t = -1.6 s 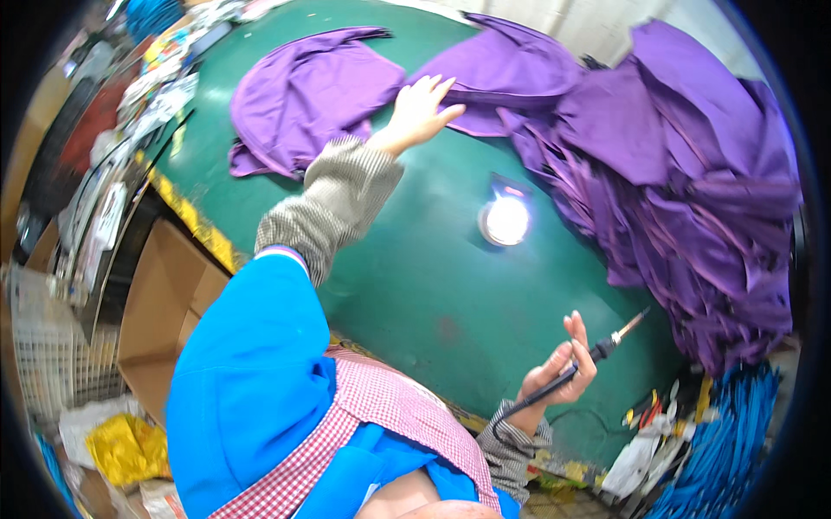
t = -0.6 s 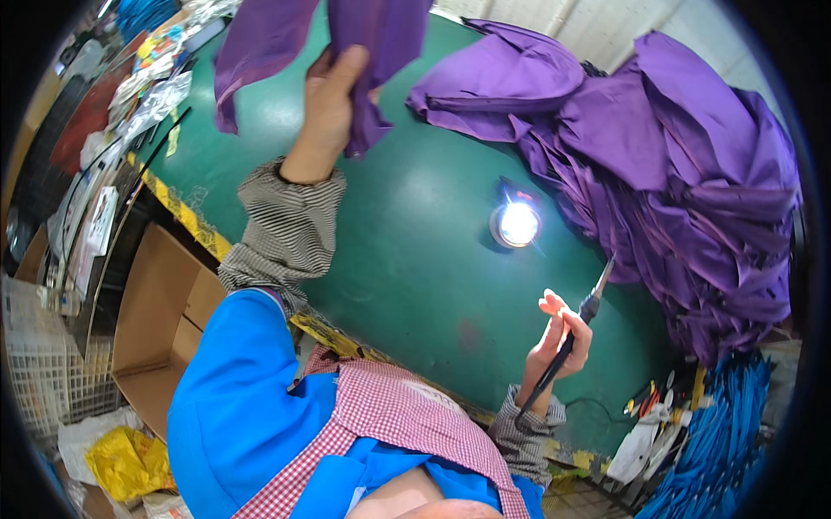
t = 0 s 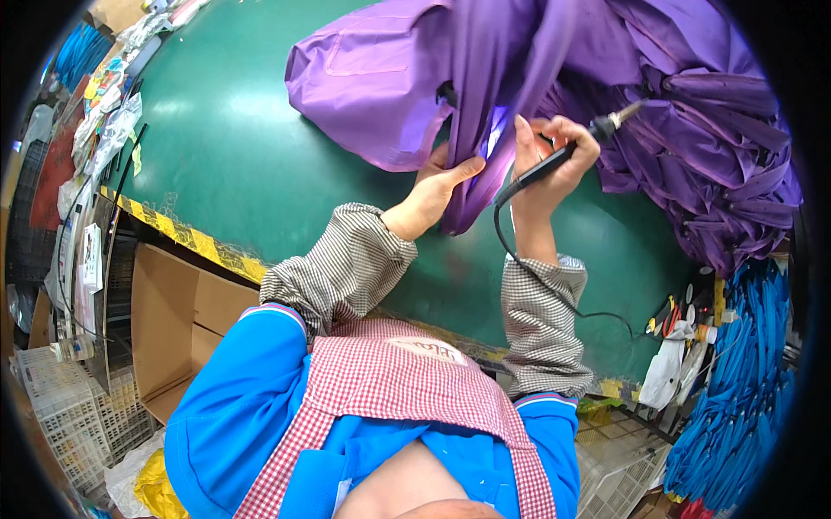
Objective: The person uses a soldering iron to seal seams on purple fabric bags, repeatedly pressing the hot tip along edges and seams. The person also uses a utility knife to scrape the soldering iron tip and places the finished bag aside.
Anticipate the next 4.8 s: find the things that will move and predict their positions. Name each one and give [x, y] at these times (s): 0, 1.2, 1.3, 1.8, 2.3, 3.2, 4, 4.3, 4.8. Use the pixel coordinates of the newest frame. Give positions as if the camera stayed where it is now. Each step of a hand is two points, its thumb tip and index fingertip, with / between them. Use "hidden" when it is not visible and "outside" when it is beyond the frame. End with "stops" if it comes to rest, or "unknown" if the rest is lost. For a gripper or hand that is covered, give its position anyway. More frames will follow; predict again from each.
purple fabric bag: [435, 91] [438, 121] [438, 122] [438, 125] [448, 127] [457, 124] [467, 94] [533, 86] [488, 109]
black soldering iron: [580, 140] [535, 246] [522, 246] [573, 220] [539, 206] [514, 228] [765, 311] [701, 186] [553, 91]
left hand: [485, 162]/[483, 141] [506, 172]/[499, 155] [506, 171]/[499, 155] [497, 151]/[492, 130] [513, 167]/[506, 133] [511, 166]/[503, 137] outside [578, 10]/outside [473, 185]/[462, 154]
right hand: [515, 120]/[558, 127] [532, 249]/[531, 241] [519, 252]/[516, 246] [533, 219]/[560, 202] [507, 176]/[543, 174] [521, 238]/[519, 230] unknown

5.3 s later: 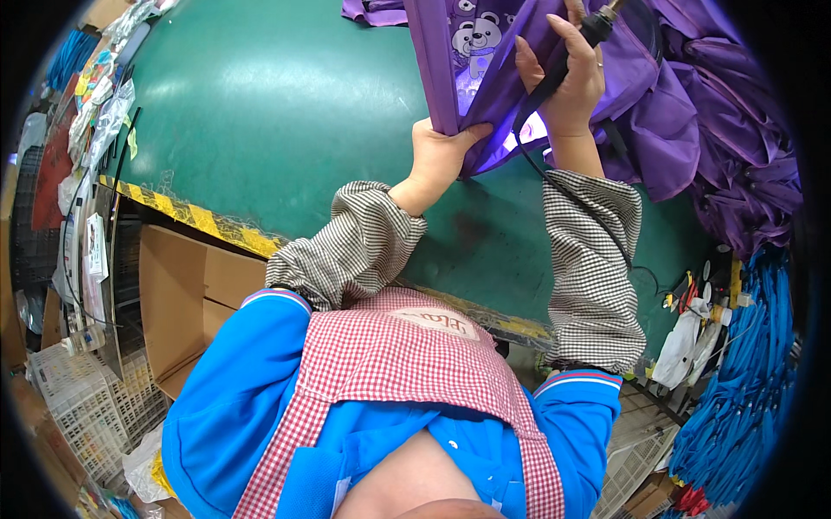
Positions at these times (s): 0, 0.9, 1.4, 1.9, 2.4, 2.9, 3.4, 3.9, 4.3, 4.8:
purple fabric bag: [506, 71] [517, 86] [509, 75] [560, 82] [567, 89] [576, 46] outside outside stops
black soldering iron: [582, 42] [506, 200] [594, 109] [528, 192] [510, 180] [667, 337] [651, 292] [628, 263] [625, 266] [627, 257]
left hand: [491, 129]/[483, 116] [483, 122]/[478, 107] [442, 86]/[426, 63] [506, 84]/[511, 71] [518, 88]/[529, 77] outside outside [478, 65]/[483, 57] [482, 67]/[482, 59] [487, 66]/[487, 58]
right hand: [515, 30]/[552, 13] [504, 214]/[505, 202] [555, 90]/[572, 70] [526, 203]/[526, 188] [508, 188]/[511, 185] [658, 367]/[664, 337] [657, 318]/[648, 295] [637, 282]/[627, 264] [635, 283]/[626, 265] [635, 276]/[631, 259]

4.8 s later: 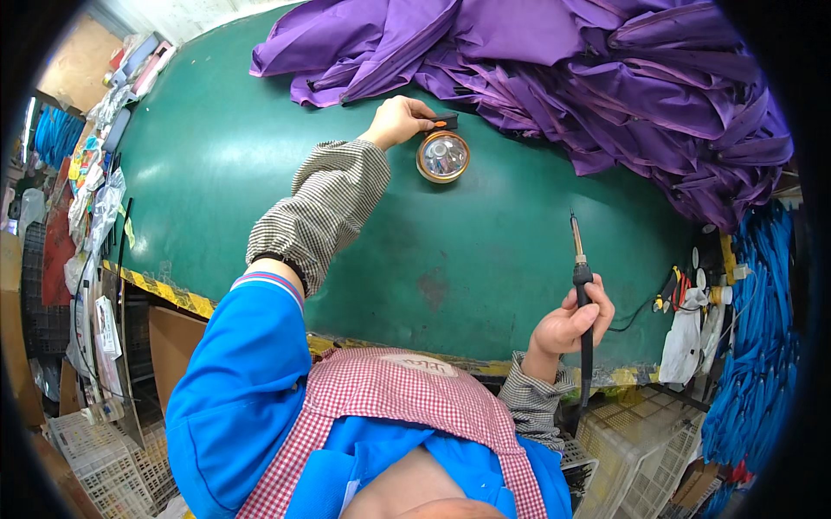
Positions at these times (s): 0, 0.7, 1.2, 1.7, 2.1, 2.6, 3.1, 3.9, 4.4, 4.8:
black soldering iron: [583, 287] [542, 308] [534, 283] [534, 200] [526, 263] [544, 270] [564, 306] [557, 433] stops
yellow and black utility knife: [666, 288] [666, 288] [666, 288] [666, 288] [672, 272] [629, 258] [642, 319] [564, 468] stops
left hand: [430, 127]/[429, 117] [518, 327]/[528, 316] [516, 302]/[528, 300] [522, 209]/[525, 215] [516, 272]/[515, 268] [533, 281]/[532, 274] [554, 315]/[551, 312] [548, 438]/[551, 432] stops
right hand: [594, 304]/[590, 287] [510, 312]/[549, 332] [515, 305]/[524, 296] [507, 385]/[516, 378] [664, 274]/[670, 278] [630, 259]/[637, 255] [649, 329]/[643, 309] [558, 479]/[568, 465] [559, 482]/[568, 467] [559, 481]/[557, 473]

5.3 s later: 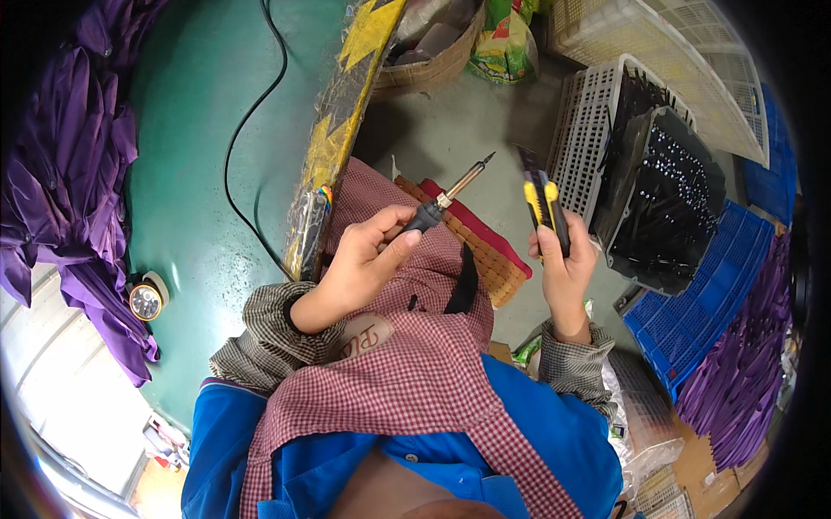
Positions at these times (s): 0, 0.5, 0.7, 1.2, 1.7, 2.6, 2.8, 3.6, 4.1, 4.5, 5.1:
yellow and black utility knife: [545, 204] [537, 215] [531, 221] [544, 203] [530, 213] [529, 218] [530, 212] [512, 216] [530, 201] [519, 210] [515, 212]
left hand: [416, 237]/[422, 222] [413, 231]/[435, 233] [413, 229]/[439, 240] [420, 249]/[422, 228] [414, 233]/[412, 209] [403, 222]/[437, 251] [399, 216]/[427, 226] [421, 247]/[418, 232] [408, 233]/[432, 252] [418, 243]/[421, 240] [418, 240]/[415, 223]
right hand: [537, 226]/[545, 211] [529, 229]/[544, 214] [532, 231]/[547, 215] [537, 232]/[552, 218] [534, 230]/[549, 216] [531, 228]/[546, 218] [531, 231]/[546, 221] [523, 229]/[541, 214] [525, 227]/[540, 216] [521, 231]/[536, 220] [516, 235]/[532, 224]

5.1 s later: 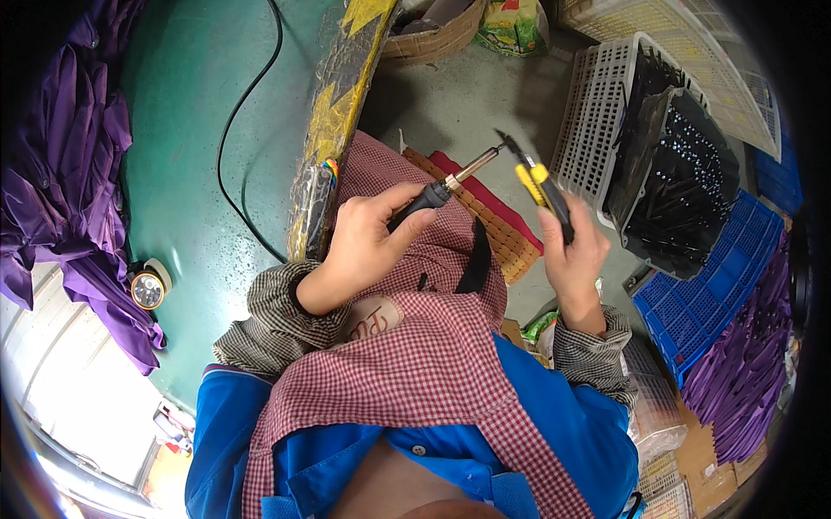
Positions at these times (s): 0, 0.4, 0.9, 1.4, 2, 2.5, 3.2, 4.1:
yellow and black utility knife: [539, 186] [552, 172] [532, 195] [549, 175] [536, 190] [523, 188] [538, 182] [524, 189]
left hand: [430, 214]/[427, 197] [414, 192]/[446, 237] [412, 192]/[442, 244] [422, 207]/[429, 228] [428, 218]/[434, 222] [428, 218]/[429, 214] [421, 216]/[420, 201] [414, 212]/[401, 193]
right hand: [535, 210]/[552, 199] [545, 201]/[562, 188] [541, 206]/[559, 191] [541, 209]/[559, 197] [535, 211]/[552, 198] [526, 211]/[525, 210] [532, 208]/[542, 197] [526, 211]/[537, 198]

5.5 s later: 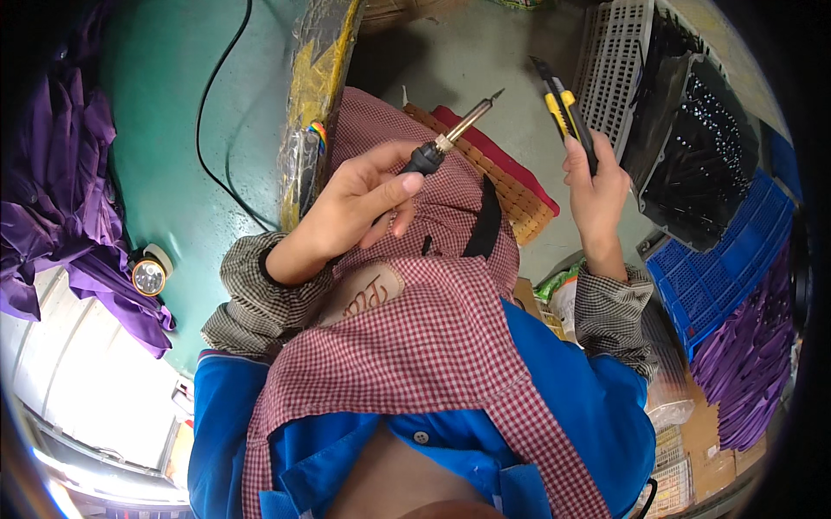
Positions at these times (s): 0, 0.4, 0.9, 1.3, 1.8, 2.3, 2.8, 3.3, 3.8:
black soldering iron: [423, 161] [416, 164] [412, 173] [418, 185] [417, 180] [418, 177] [419, 188] [408, 181] [401, 165]
yellow and black utility knife: [566, 115] [559, 117] [568, 136] [536, 153] [547, 144] [540, 145] [531, 160] [545, 127] [557, 121]
left hand: [414, 176]/[427, 164] [395, 162]/[425, 185] [393, 172]/[427, 203] [393, 173]/[432, 220] [401, 178]/[426, 215] [403, 178]/[425, 211] [387, 166]/[429, 232] [380, 157]/[419, 227] [398, 183]/[386, 164]
right hand: [562, 148]/[572, 137] [539, 160]/[558, 143] [555, 159]/[571, 148] [542, 168]/[558, 155] [548, 169]/[561, 157] [537, 172]/[550, 160] [537, 170]/[552, 157] [543, 162]/[556, 152] [548, 161]/[565, 152]

